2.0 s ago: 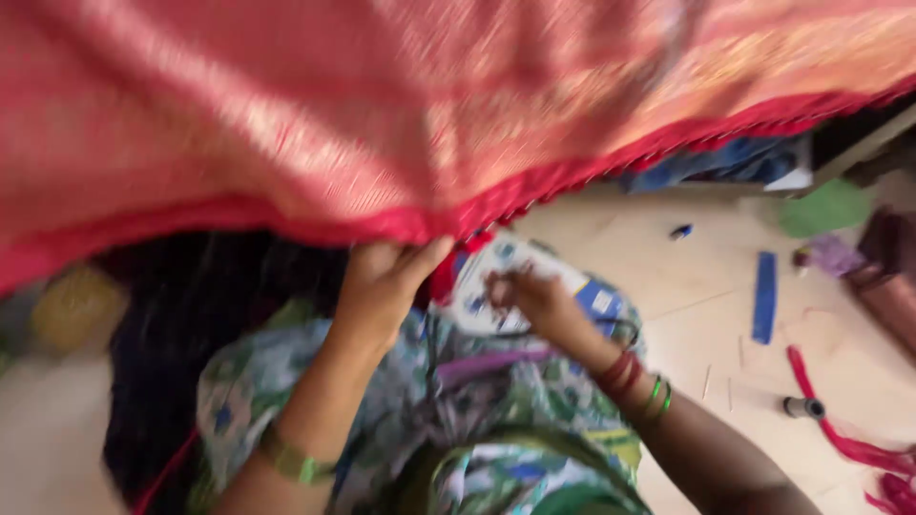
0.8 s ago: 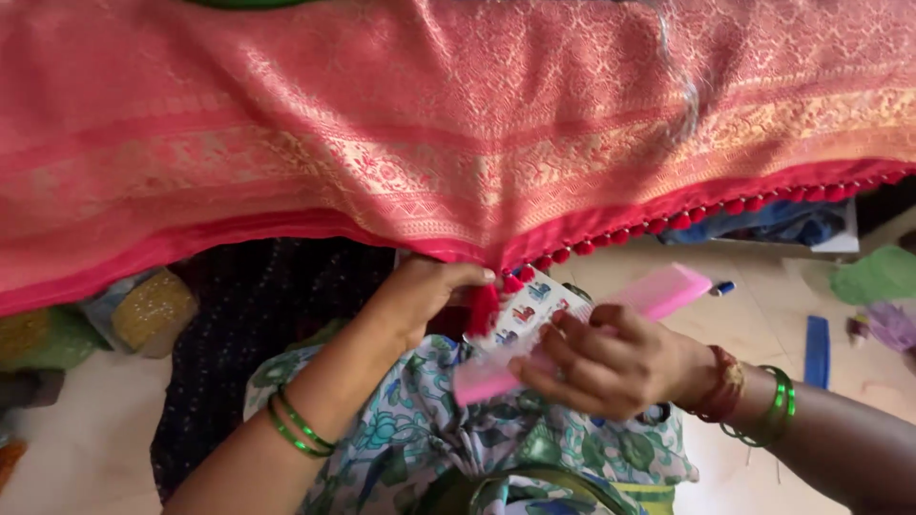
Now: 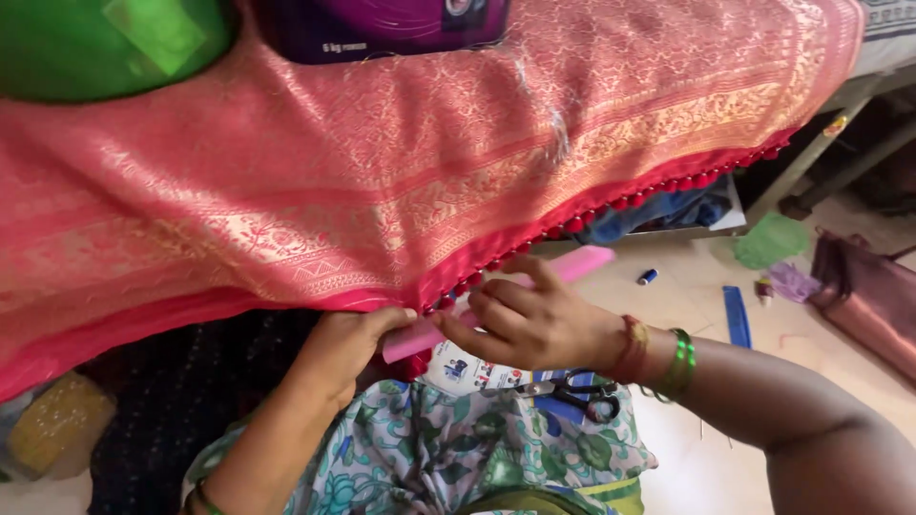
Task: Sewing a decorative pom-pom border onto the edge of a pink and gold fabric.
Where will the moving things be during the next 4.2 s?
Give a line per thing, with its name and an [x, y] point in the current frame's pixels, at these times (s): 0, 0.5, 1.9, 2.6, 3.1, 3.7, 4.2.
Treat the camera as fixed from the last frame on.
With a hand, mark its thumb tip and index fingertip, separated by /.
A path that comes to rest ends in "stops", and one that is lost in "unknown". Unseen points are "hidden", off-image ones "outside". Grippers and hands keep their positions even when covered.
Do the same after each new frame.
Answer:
pink plastic comb: [498, 303] [503, 332] [570, 360] stops
pink and gold fabric with red pom-pom border: [389, 175] [399, 179] [414, 192] [411, 198] [431, 194] [417, 187] [417, 186]
left hand: [405, 315]/[415, 313] [408, 310]/[418, 310] [428, 345]/[447, 350] [428, 320]/[437, 319] [435, 327]/[429, 315] [432, 327]/[424, 315] [434, 328]/[441, 327]
right hand: [471, 336]/[441, 339] [478, 345]/[454, 345] [444, 328]/[427, 322] [432, 340]/[434, 313] [450, 333]/[457, 344] [436, 312]/[427, 322] [453, 340]/[446, 345]

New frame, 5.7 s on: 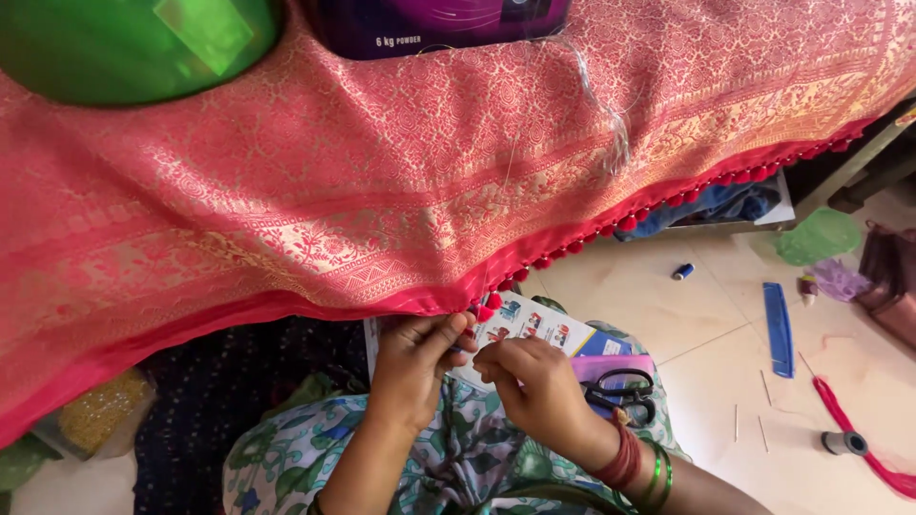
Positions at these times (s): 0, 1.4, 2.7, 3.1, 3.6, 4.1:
pink and gold fabric with red pom-pom border: [444, 175] [398, 176] [438, 151] [438, 162] [400, 184] [441, 163]
left hand: [458, 317]/[467, 316] [446, 303]/[458, 308] [417, 319]/[414, 309] [440, 333]/[444, 327] [437, 336]/[438, 329] [439, 338]/[428, 333]
right hand: [491, 367]/[484, 363] [468, 369]/[466, 327] [417, 299]/[403, 289] [446, 326]/[438, 310] [496, 355]/[465, 340] [432, 332]/[405, 321]

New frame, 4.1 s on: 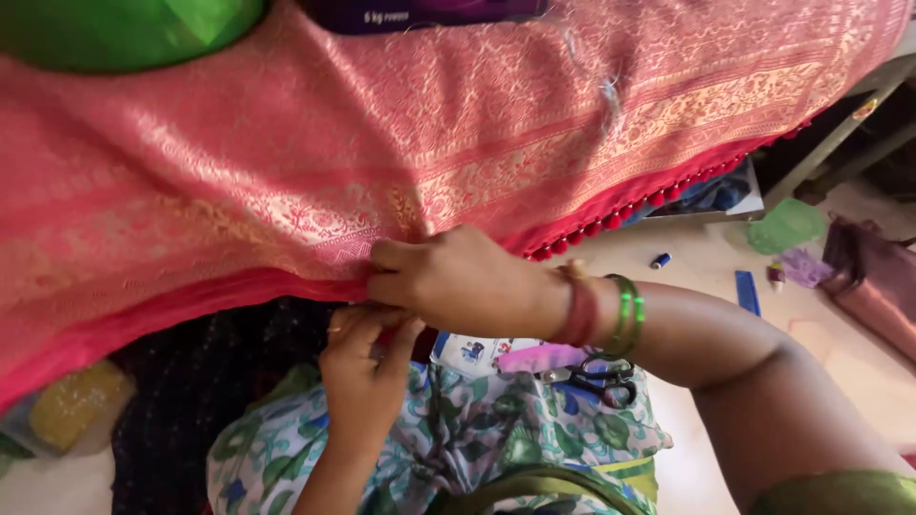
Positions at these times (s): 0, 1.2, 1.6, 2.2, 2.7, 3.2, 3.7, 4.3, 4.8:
pink and gold fabric with red pom-pom border: [415, 146] [407, 147] [385, 165] [393, 165] [388, 167] [387, 168] [383, 169] [377, 167] [392, 144]
left hand: [417, 321]/[406, 316] [412, 316]/[400, 314] [430, 310]/[427, 306] [438, 313]/[426, 313] [434, 311]/[422, 306] [410, 304]/[403, 310] [392, 299]/[398, 299] [404, 302]/[400, 303] [421, 316]/[421, 311]
right hand: [410, 312]/[383, 303] [422, 321]/[395, 309] [432, 276]/[427, 260] [443, 296]/[442, 301] [442, 296]/[442, 300] [442, 298]/[443, 300] [441, 306]/[445, 303] [444, 303]/[442, 294] [475, 318]/[450, 303]

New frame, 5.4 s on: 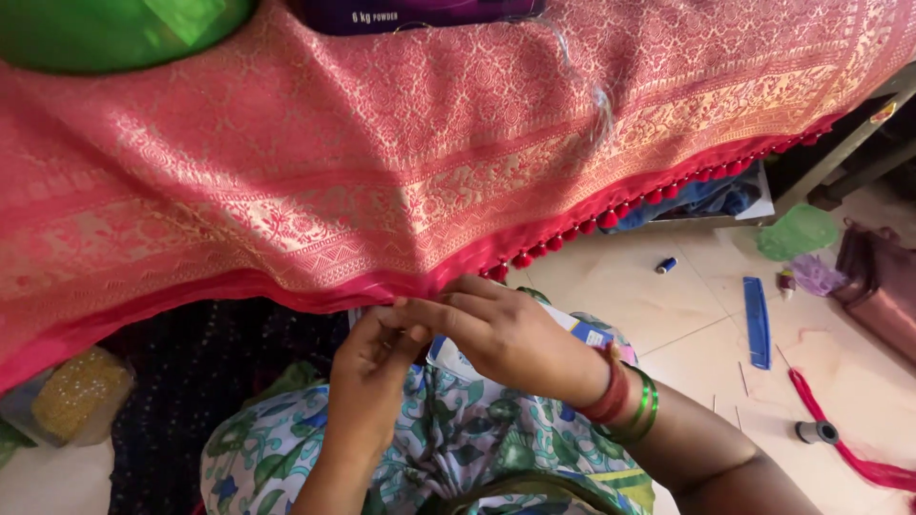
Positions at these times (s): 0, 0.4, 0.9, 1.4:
pink and gold fabric with red pom-pom border: [408, 154] [410, 152] [382, 169] [377, 179]
right hand: [458, 331]/[411, 303] [443, 335]/[427, 309] [443, 321]/[437, 307] [444, 328]/[433, 319]

